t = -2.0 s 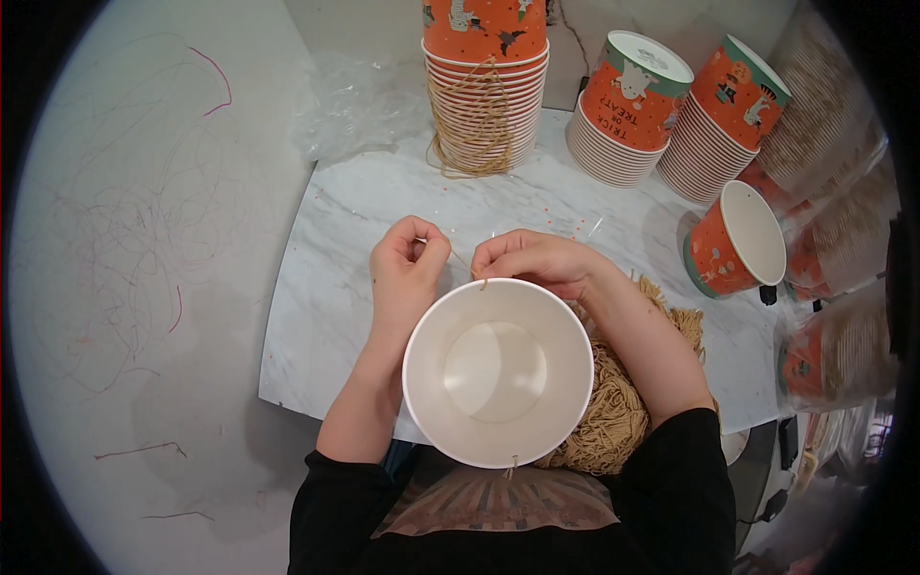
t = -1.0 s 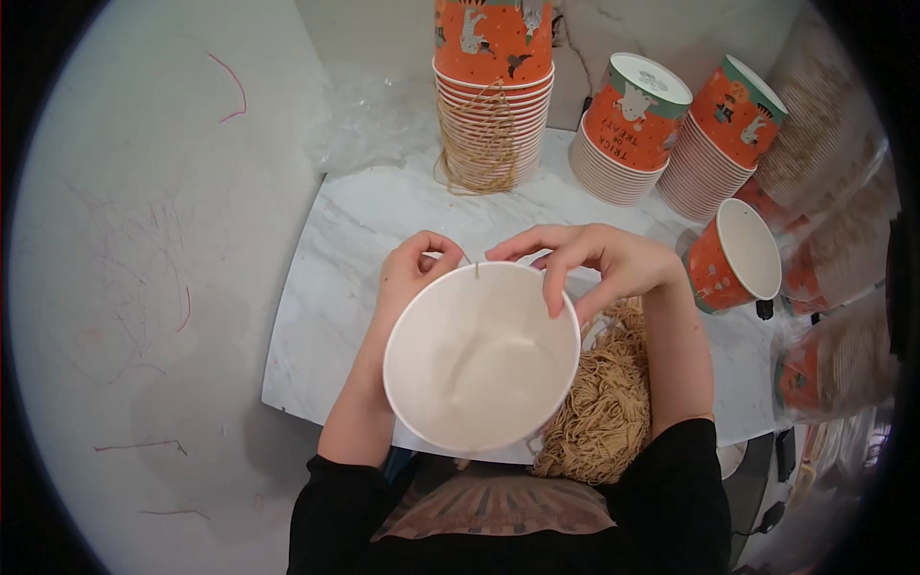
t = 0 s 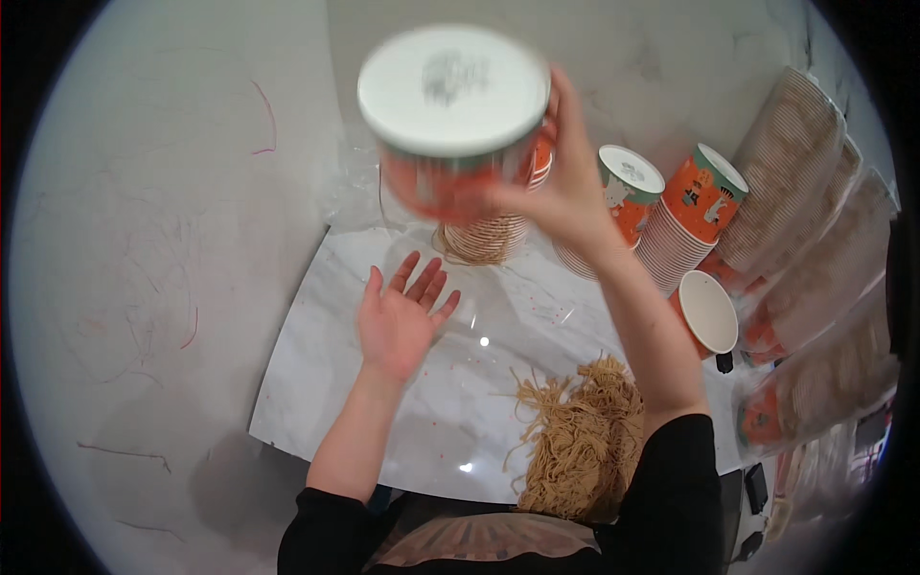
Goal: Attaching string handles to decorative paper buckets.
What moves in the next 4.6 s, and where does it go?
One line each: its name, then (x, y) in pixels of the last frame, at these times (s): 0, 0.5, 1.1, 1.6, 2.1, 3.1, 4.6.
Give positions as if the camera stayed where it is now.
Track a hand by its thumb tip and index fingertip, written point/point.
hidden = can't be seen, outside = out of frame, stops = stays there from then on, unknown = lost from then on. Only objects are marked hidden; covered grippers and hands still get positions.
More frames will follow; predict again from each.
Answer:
orange paper bucket: (457, 126) (509, 68) (508, 112) (509, 131) stops
orange paper bucket: (630, 194) (630, 194) (630, 194) (630, 194) (619, 200) (658, 173) (528, 312)
orange paper bucket: (706, 315) (706, 315) (706, 315) (706, 315) (706, 315) (706, 315) (394, 281)
left hand: (378, 267)/(416, 256) (430, 297)/(441, 298) (438, 305)/(445, 305) (436, 304)/(444, 306) (435, 305)/(443, 308) outside (410, 325)/(416, 294)
right hand: (465, 194)/(534, 56) (507, 69)/(559, 33) (514, 117)/(545, 82) (583, 136)/(612, 116) (624, 187)/(635, 174) (701, 190)/(719, 176) (558, 365)/(542, 350)

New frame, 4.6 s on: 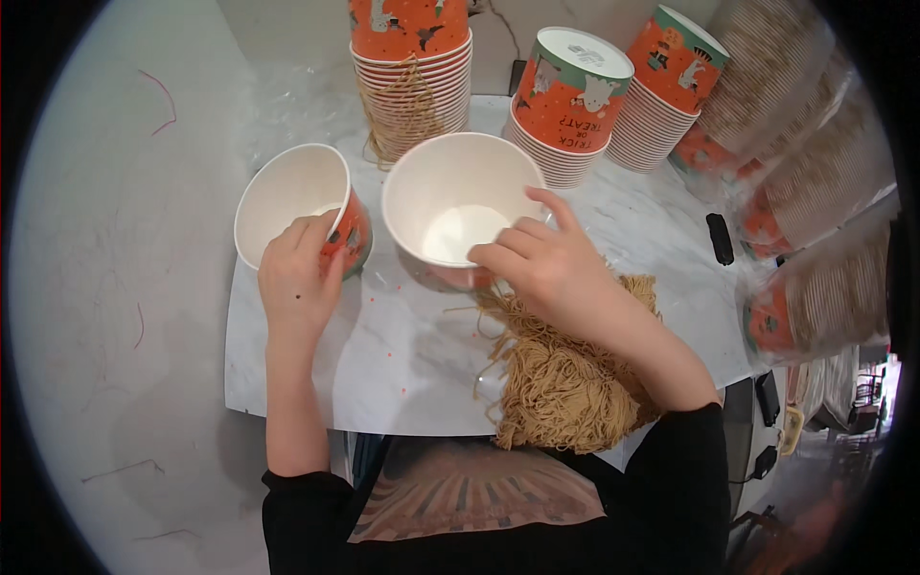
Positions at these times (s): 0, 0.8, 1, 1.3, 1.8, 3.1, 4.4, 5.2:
orange paper bucket: (463, 210) (435, 208) (435, 208) (435, 208) (435, 208) (435, 208) (439, 218) (425, 229)
tan string handle: hidden hidden hidden (448, 351) (395, 338) (400, 333) (482, 176) hidden
bundle of tan strings: (575, 374) (575, 374) (575, 374) (575, 374) (528, 371) (541, 359) stops
left hand: (338, 252)/(335, 217) (361, 290)/(361, 263) (424, 339)/(425, 314) (437, 362)/(438, 340) (304, 326)/(302, 329) (388, 318)/(384, 325) (398, 257)/(390, 225) (398, 297)/(387, 256)
right hand: (513, 269)/(488, 254) (476, 325)/(475, 317) (469, 332)/(467, 323) (458, 366)/(461, 353) (495, 369)/(485, 344) (416, 325)/(410, 317) (486, 152)/(486, 135) (422, 302)/(416, 283)

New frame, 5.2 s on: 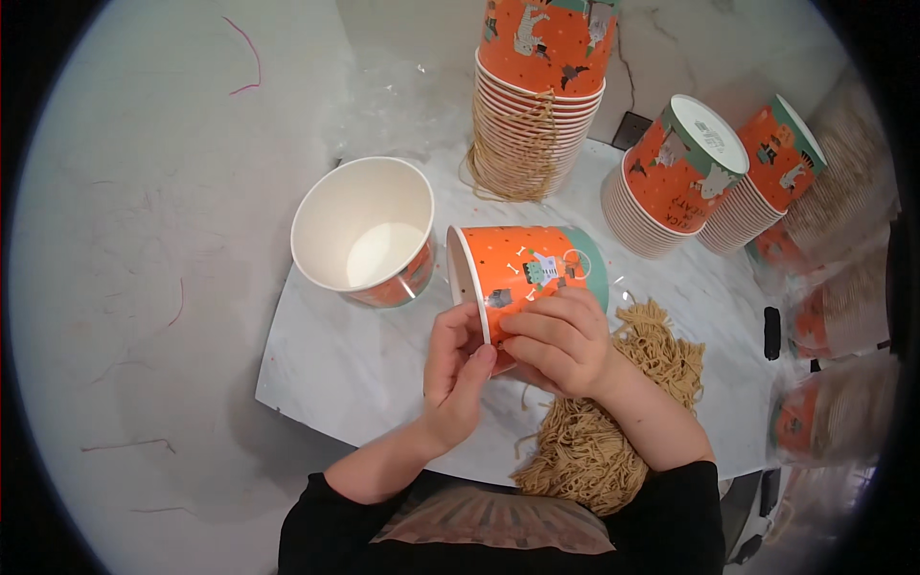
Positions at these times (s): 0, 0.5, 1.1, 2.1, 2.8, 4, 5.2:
orange paper bucket: (526, 280) (534, 281) (533, 280) (526, 281) (537, 287) (529, 285) (517, 310)
tan string handle: hidden hidden hidden (505, 338) (499, 349) (525, 334) (525, 342)
left hand: (485, 348)/(483, 301) (491, 350)/(493, 306) (488, 350)/(495, 311) (496, 347)/(498, 326) (490, 345)/(491, 342) (498, 341)/(515, 311) (466, 351)/(468, 345)
right hand: (506, 356)/(511, 340) (507, 360)/(513, 338) (506, 359)/(508, 335) (517, 348)/(515, 332) (511, 359)/(513, 341) (538, 341)/(540, 324) (560, 350)/(555, 329)

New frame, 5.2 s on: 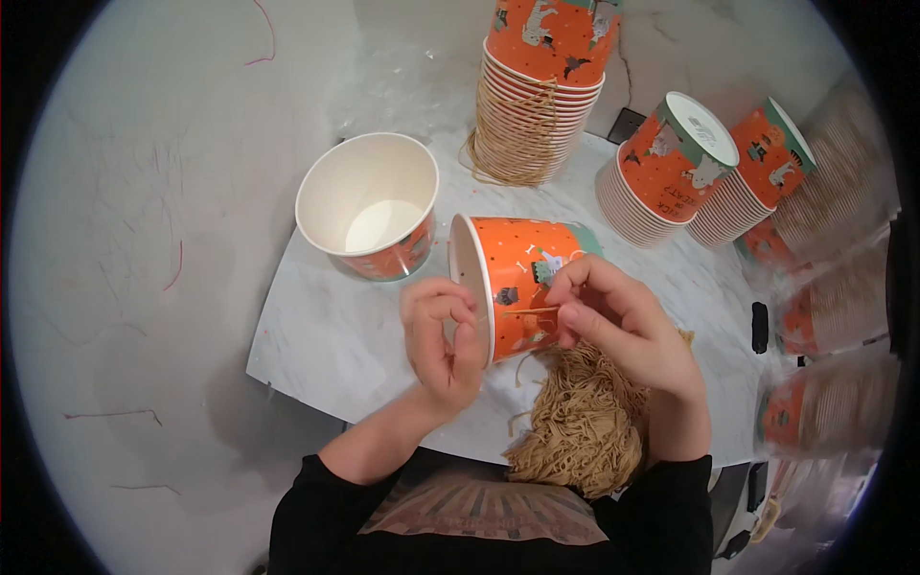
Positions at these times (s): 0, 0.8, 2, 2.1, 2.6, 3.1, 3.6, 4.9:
orange paper bucket: (517, 280) (555, 444) (541, 412) (541, 413) (536, 415) (533, 414) (537, 425) (541, 441)
tan string handle: (526, 309) (555, 324) (542, 290) (543, 290) (539, 306) (532, 303) (528, 316) (530, 348)
left hand: (467, 318)/(469, 312) (548, 331)/(556, 307) (524, 302)/(527, 312) (526, 303)/(530, 315) (536, 303)/(543, 299) (542, 300)/(526, 234) (524, 309)/(530, 287) (521, 324)/(513, 333)
right hand: (560, 316)/(556, 296) (581, 322)/(570, 320) (593, 308)/(577, 287) (578, 308)/(557, 286) (565, 305)/(564, 297) (555, 296)/(556, 288) (558, 297)/(562, 273) (562, 341)/(571, 329)

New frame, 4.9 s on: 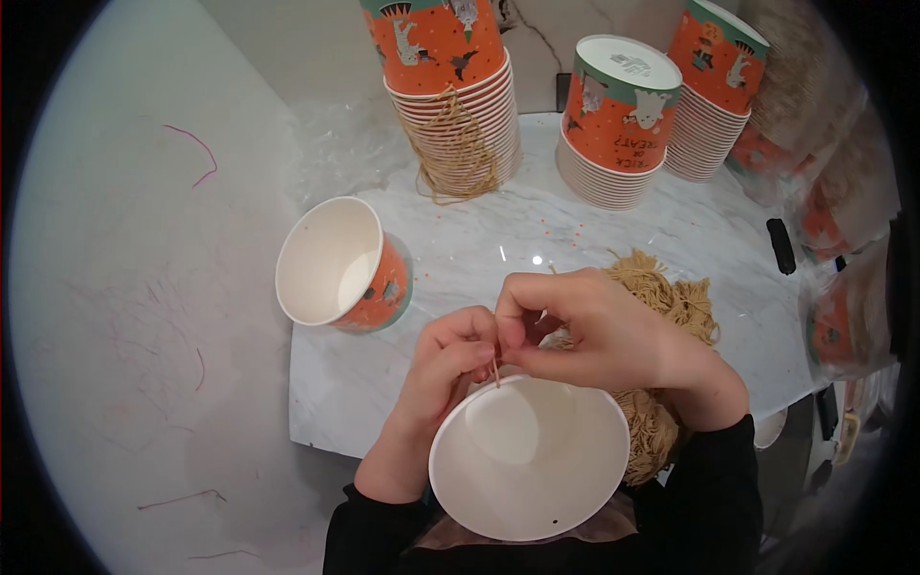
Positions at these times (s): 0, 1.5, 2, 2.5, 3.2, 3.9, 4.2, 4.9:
orange paper bucket: (529, 454) (477, 271) (468, 263) (473, 262) (469, 259) (475, 263) (476, 263) (474, 270)
tan string handle: (496, 367) (485, 296) (476, 289) (488, 297) (492, 288) (489, 287) (495, 290) (502, 310)
left hand: (487, 344)/(484, 354) (465, 296)/(480, 299) (472, 298)/(472, 291) (483, 305)/(483, 297) (475, 287)/(489, 282) (464, 284)/(471, 285) (477, 296)/(481, 297) (489, 320)/(489, 318)
right hand: (520, 354)/(525, 340) (498, 315)/(503, 298) (503, 312)/(496, 287) (511, 306)/(505, 291) (510, 297)/(516, 277) (516, 287)/(520, 273) (520, 282)/(528, 268) (522, 284)/(526, 275)

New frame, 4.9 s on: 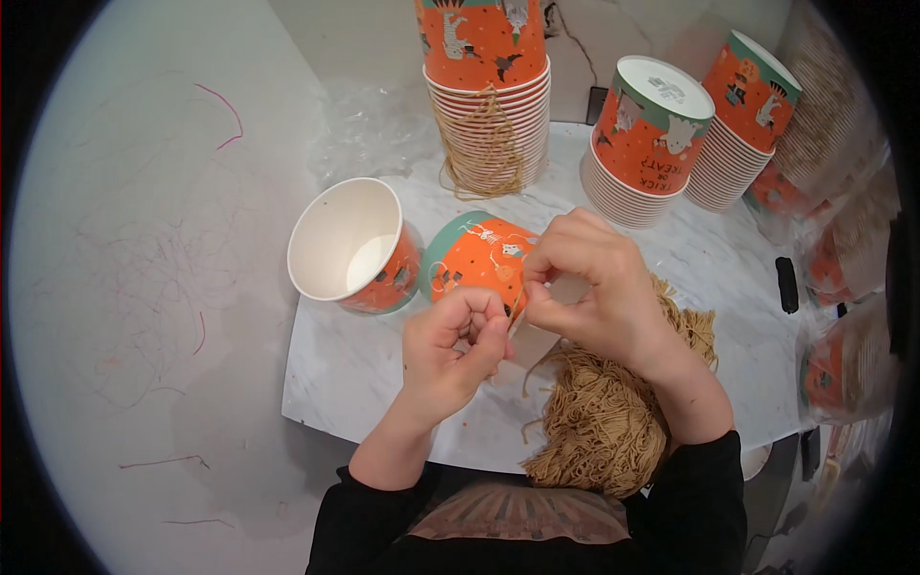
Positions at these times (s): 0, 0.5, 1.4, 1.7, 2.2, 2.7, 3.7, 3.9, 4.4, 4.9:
orange paper bucket: (493, 269) (493, 279) (493, 269) (497, 275) (486, 266) (485, 266) (492, 309) (491, 310) (496, 315) (511, 312)
tan string handle: (516, 312) (493, 309) (506, 314) (501, 309) (495, 316) (489, 314) (480, 321) (483, 323) (487, 334) (455, 309)
left hand: (502, 320)/(501, 318) (474, 299)/(477, 298) (491, 314)/(492, 315) (482, 308)/(481, 301) (481, 306)/(479, 295) (467, 309)/(433, 296) (433, 299)/(408, 315) (436, 302)/(409, 318) (436, 310)/(406, 329) (404, 296)/(387, 309)
right hand: (539, 289)/(545, 280) (528, 311)/(534, 291) (516, 318)/(531, 300) (527, 306)/(538, 294) (512, 323)/(524, 311) (510, 325)/(522, 314) (523, 336)/(525, 325) (528, 336)/(527, 324) (537, 346)/(535, 332) (559, 308)/(544, 283)

